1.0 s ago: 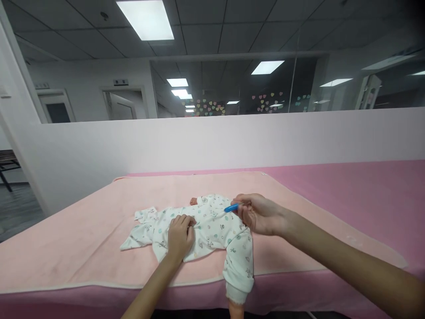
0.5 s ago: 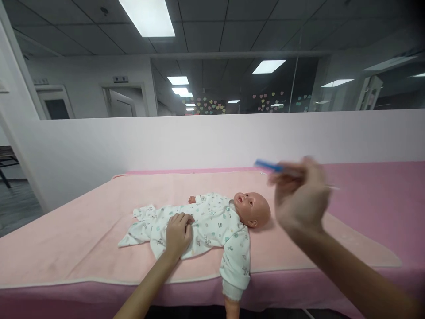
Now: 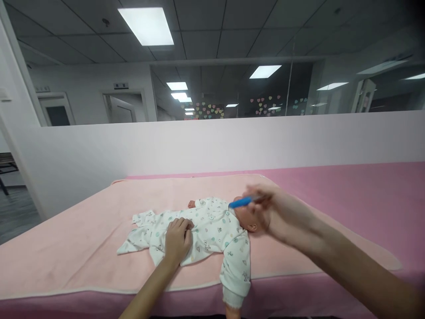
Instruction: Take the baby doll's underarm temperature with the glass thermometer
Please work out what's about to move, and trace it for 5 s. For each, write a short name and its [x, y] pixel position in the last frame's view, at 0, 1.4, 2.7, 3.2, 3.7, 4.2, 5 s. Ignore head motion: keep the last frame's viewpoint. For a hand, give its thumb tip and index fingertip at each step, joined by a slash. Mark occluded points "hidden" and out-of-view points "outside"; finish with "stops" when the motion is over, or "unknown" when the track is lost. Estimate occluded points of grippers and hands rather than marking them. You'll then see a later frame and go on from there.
glass thermometer with blue end: hidden [231, 212] [238, 171] [244, 179] [232, 221] [265, 245] [268, 245]
left hand: [186, 229]/[192, 228] [186, 230]/[192, 229] [186, 230]/[192, 229] [186, 230]/[192, 229] [186, 230]/[192, 228] [186, 230]/[192, 229] [225, 214]/[226, 214]

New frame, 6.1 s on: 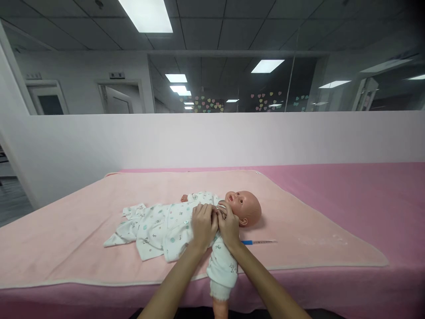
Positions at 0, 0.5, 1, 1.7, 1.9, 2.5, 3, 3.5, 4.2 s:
left hand: [214, 212]/[216, 214] [208, 213]/[211, 209] [199, 220]/[202, 218] [199, 216]/[202, 215] [199, 216]/[202, 216] [200, 217]/[203, 218] [183, 226]/[187, 226] stops
right hand: [220, 211]/[217, 205] [225, 208]/[223, 206] [206, 216]/[203, 208] [204, 217]/[200, 213] [202, 218]/[200, 213] [205, 216]/[203, 212] [191, 227]/[184, 219] [189, 225]/[185, 226] [189, 224]/[190, 230]

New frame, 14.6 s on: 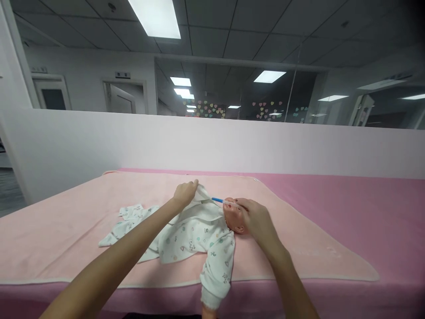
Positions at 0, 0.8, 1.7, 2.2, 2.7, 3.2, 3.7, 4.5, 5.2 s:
left hand: [192, 190]/[196, 189] [197, 198]/[204, 194] [198, 198]/[194, 204] [197, 198]/[192, 209] [197, 198]/[193, 207] stops

